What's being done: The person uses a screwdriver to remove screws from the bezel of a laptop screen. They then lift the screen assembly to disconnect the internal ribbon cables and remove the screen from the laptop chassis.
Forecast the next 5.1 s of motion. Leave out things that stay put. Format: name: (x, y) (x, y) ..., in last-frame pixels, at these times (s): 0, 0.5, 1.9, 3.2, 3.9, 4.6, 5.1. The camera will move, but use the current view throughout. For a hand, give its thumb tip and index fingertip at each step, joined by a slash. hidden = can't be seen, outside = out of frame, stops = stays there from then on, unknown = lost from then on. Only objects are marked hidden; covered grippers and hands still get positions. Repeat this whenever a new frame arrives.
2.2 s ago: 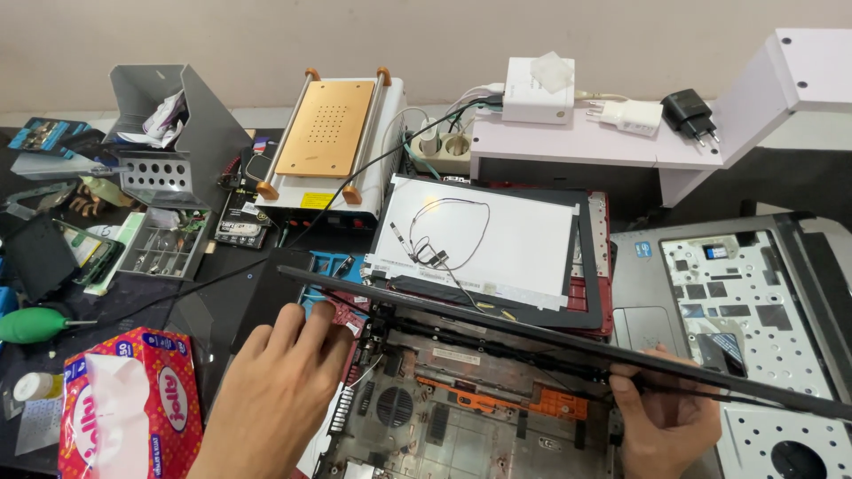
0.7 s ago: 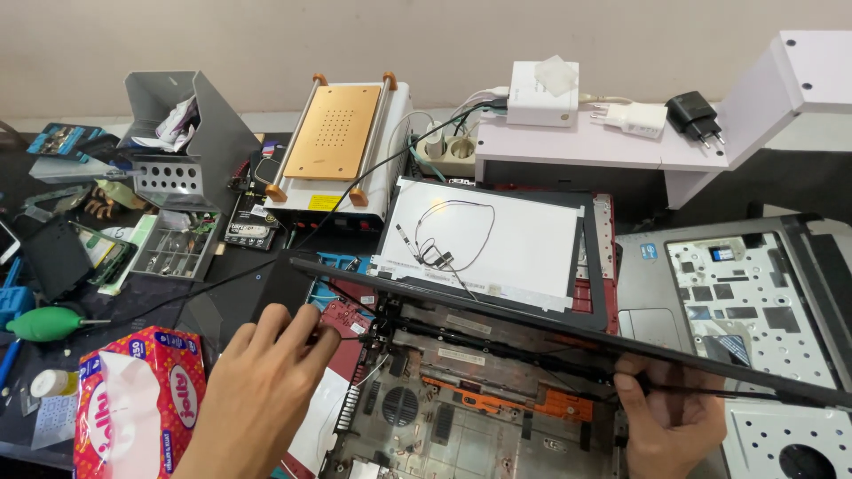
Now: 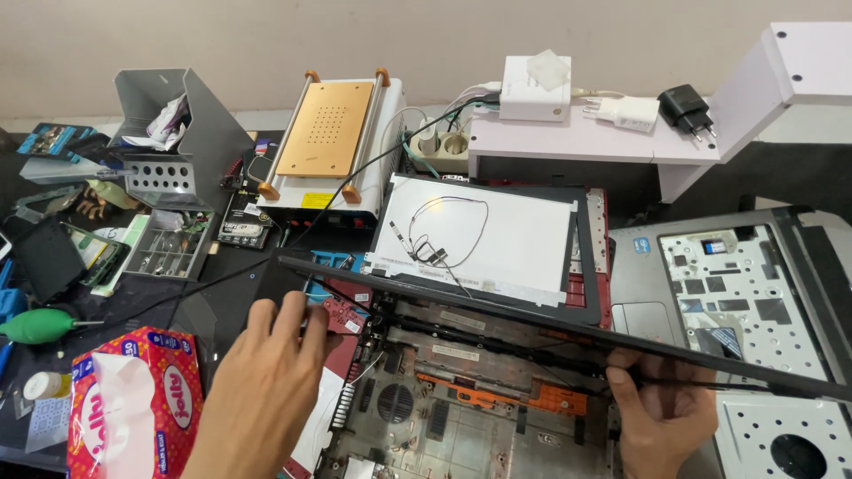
black Acer laptop screen: (539, 326) (540, 327) (532, 309) (497, 296) (507, 254) (507, 249) (509, 247)
black-handled screwdriver: (333, 333) (312, 352) (407, 395) (402, 372) (407, 372) (407, 375) (405, 381)
left hand: (308, 368)/(329, 317) (280, 359)/(262, 353) (383, 398)/(381, 402) (405, 386)/(382, 380) (402, 385)/(382, 383) stops
right hand: (613, 368)/(659, 339) (613, 371)/(661, 342) (614, 356)/(655, 333) (622, 347)/(656, 321) (621, 323)/(637, 300) (619, 324)/(647, 295) (619, 335)/(669, 308)

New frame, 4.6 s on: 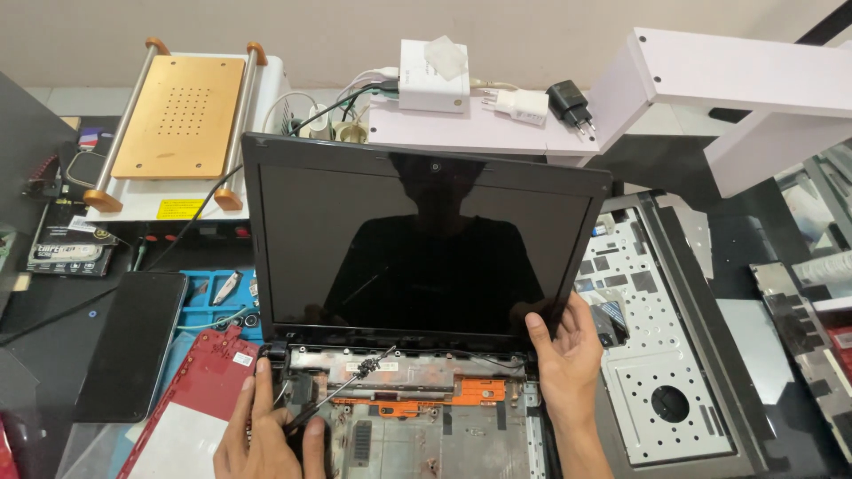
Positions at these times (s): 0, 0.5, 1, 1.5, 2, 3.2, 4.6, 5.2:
black-handled screwdriver: (319, 403) (318, 410) (312, 423) (310, 425) (314, 417) stops
thin black antenna wire: (487, 359) (487, 359) (479, 360) (523, 355) (558, 351) (585, 339) (500, 345) (432, 382)
left hand: (313, 419)/(289, 423) (314, 422)/(290, 425) (302, 420)/(286, 428) (299, 419)/(282, 429) (300, 416)/(281, 429) (298, 411)/(277, 427) (300, 418)/(283, 430) (299, 418)/(283, 433)
right hand: (530, 316)/(550, 284) (533, 328)/(573, 298) (489, 355)/(498, 360) (529, 345)/(531, 358) (584, 345)/(578, 363) (635, 360)/(601, 343) (524, 329)/(498, 352) (455, 375)/(454, 363)

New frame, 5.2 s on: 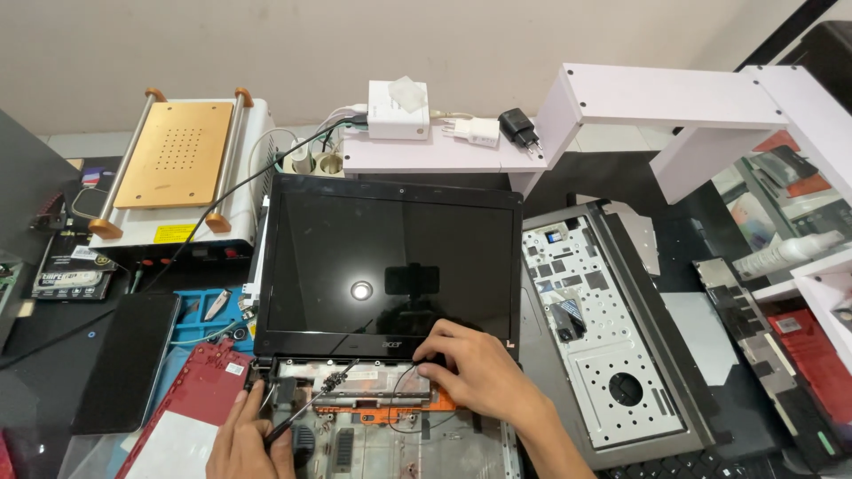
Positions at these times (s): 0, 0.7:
thin black antenna wire: (402, 378) (459, 380)
right hand: (422, 370)/(422, 360) (450, 346)/(450, 348)

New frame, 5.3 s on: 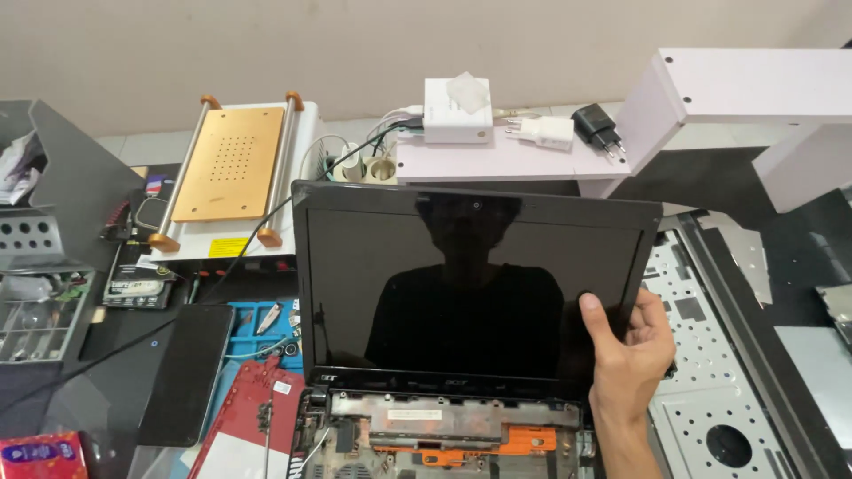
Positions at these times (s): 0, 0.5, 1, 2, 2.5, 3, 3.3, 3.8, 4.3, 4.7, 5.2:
black Acer laptop screen: (466, 295) (460, 290) (458, 288) (458, 313) stops
black-handled screwdriver: hidden hidden (298, 467) hidden hidden hidden (356, 466) (352, 467) (357, 467) (359, 468) (350, 459)
right hand: (589, 300)/(608, 288) (567, 290)/(585, 276) (550, 311)/(583, 271) (456, 437)/(438, 404) (455, 433)/(453, 418) (460, 417)/(455, 409) (463, 409)/(460, 403) (458, 409)/(460, 404) (458, 414)/(459, 408) (458, 421)/(458, 414) (460, 423)/(443, 386)

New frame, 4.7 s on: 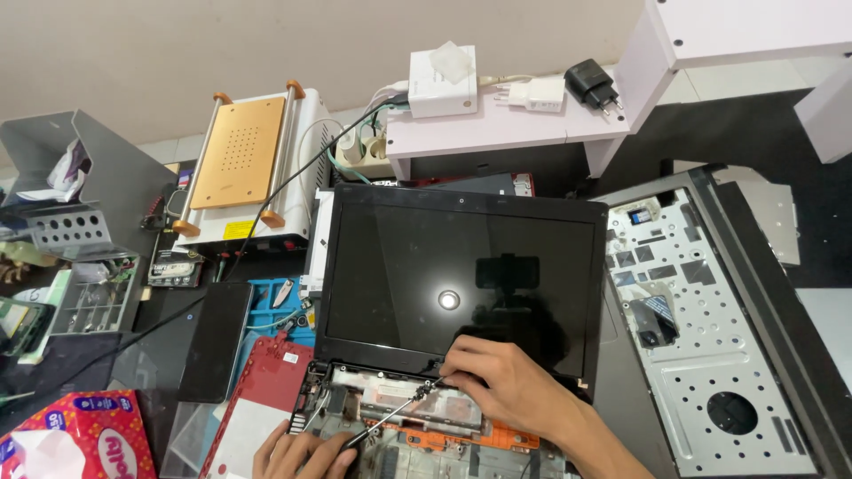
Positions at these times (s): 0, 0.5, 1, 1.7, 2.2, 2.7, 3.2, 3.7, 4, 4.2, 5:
black Acer laptop screen: (461, 286) (461, 286) (461, 286) (461, 286) (461, 286) (455, 277) (450, 261) (452, 243) (454, 247) (441, 256) (444, 256)
black-handled screwdriver: (375, 426) (366, 418) (375, 419) (372, 413) (369, 413) (367, 410) (371, 409) (375, 409) (372, 404) (373, 402) (381, 407)
right hand: (449, 382)/(450, 376) (450, 384)/(435, 350) (447, 377)/(440, 368) (445, 380)/(437, 322) (577, 276)/(640, 230) (567, 267)/(590, 223) (565, 241)/(585, 198) (568, 221)/(587, 181) (568, 224)/(592, 187) (535, 252)/(558, 204) (438, 360)/(427, 348)

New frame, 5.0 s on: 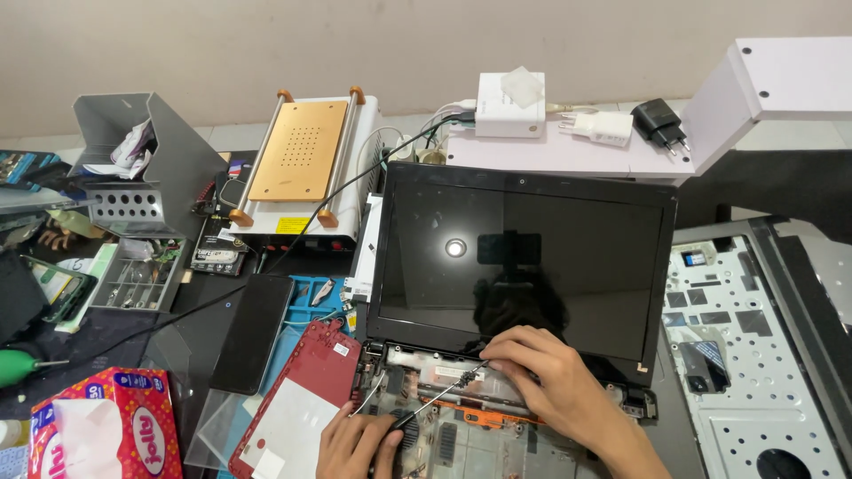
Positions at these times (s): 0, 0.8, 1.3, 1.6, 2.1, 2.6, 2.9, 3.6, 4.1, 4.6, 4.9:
right hand: (497, 367)/(487, 354) (499, 368)/(488, 358) (499, 370)/(488, 359) (499, 369)/(488, 359) (492, 376)/(486, 361) (484, 394)/(483, 372) (485, 390)/(480, 372) (490, 387)/(479, 372) (486, 389)/(481, 377) (485, 379)/(483, 369) (496, 375)/(494, 365)

